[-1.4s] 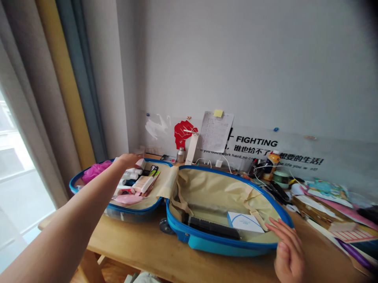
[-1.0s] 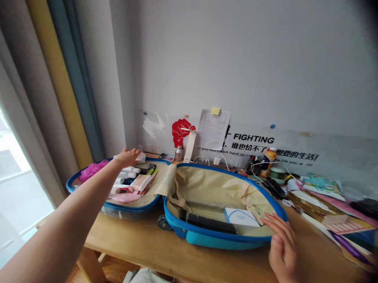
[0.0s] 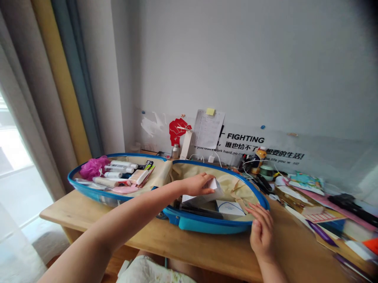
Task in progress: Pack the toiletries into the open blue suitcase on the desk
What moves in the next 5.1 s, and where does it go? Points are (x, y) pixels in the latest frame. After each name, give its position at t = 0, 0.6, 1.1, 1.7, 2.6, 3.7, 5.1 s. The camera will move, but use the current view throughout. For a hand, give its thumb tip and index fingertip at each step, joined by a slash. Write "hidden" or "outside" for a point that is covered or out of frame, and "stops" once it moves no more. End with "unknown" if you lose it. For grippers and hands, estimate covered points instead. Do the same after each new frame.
long white box: (200, 191) (201, 201) (201, 202) (192, 196) (198, 201) stops
clear bottle with white cap: (123, 164) (123, 164) (123, 164) (123, 164) (123, 164) (123, 164) (160, 152)
left hand: (213, 193)/(214, 179) (214, 203)/(214, 191) (211, 206)/(215, 192) (217, 208)/(222, 203) (197, 203)/(198, 195) (114, 166)/(123, 162) (148, 159)/(152, 151)

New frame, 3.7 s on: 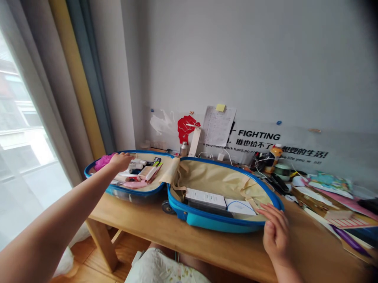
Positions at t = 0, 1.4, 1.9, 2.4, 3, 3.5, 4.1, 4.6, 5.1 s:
clear bottle with white cap: (137, 162) (170, 149) (187, 168) (202, 186) stops
white bottle: (135, 167) (135, 167) (135, 167) (135, 167) (135, 167) (139, 163) (160, 143) (204, 175) (201, 180)
left hand: (126, 163)/(134, 159) (158, 156)/(162, 148) unknown

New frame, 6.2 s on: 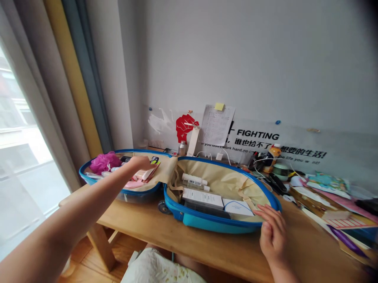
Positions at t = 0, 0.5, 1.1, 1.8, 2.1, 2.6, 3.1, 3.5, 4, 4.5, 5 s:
pack of cotton swabs: (144, 174) (145, 173) (240, 198) (244, 211) (244, 212) (239, 208) stops
slim pink and green packet: hidden hidden hidden hidden hidden hidden (147, 172) (149, 170) (189, 167) (203, 193) (203, 193)
left hand: (159, 164)/(150, 162) (154, 167)/(148, 160) (240, 207)/(233, 189) (249, 220)/(241, 205) (249, 211)/(242, 197) (160, 157)/(166, 154) (151, 172)/(146, 170) (149, 172)/(145, 171) (182, 169)/(181, 166) (194, 193)/(200, 189) (197, 193)/(196, 193)

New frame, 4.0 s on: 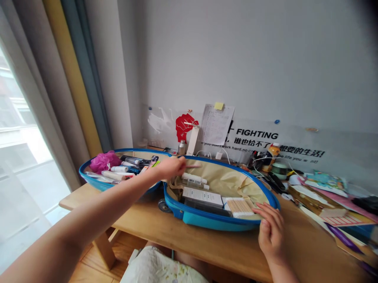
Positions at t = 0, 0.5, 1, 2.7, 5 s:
slim pink and green packet: (189, 167) (204, 192) (203, 192) (209, 195) (209, 195)
left hand: (182, 168)/(181, 165) (194, 192)/(199, 188) (196, 192)/(196, 192) (153, 171)/(147, 172) unknown

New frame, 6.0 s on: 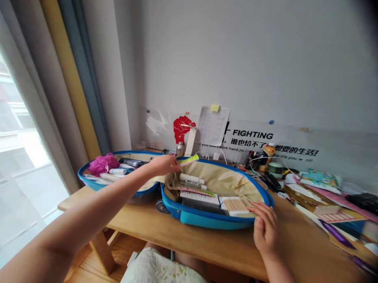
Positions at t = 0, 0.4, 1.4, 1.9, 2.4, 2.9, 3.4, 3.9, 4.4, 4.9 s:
slim pink and green packet: (185, 161) (204, 197) (203, 197) stops
slim pink and green packet: (149, 171) (149, 171) (149, 171) (149, 171) (148, 171) (200, 192) (203, 202) (198, 201) stops
slim pink packet with blue end: hidden (141, 174) (141, 174) (141, 174) (141, 174) (141, 174) (141, 174) (142, 173) (142, 173) (161, 155)
left hand: (177, 168)/(173, 166) (194, 197)/(191, 191) (195, 196)/(194, 187) (147, 173)/(144, 174) (149, 177)/(145, 177) (190, 191)/(189, 186) (192, 205)/(190, 198) (156, 164)/(154, 166) (142, 177)/(139, 174) (162, 161)/(157, 158)

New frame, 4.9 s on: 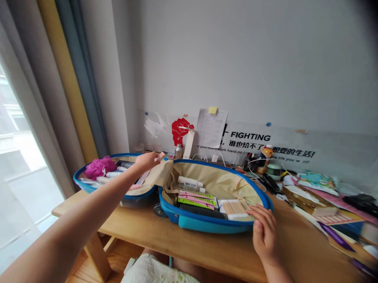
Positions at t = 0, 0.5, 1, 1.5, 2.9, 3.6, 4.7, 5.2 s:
slim pink packet with blue end: (159, 158) (177, 167) (193, 176) (193, 176) hidden (207, 191) (203, 188) (206, 192)

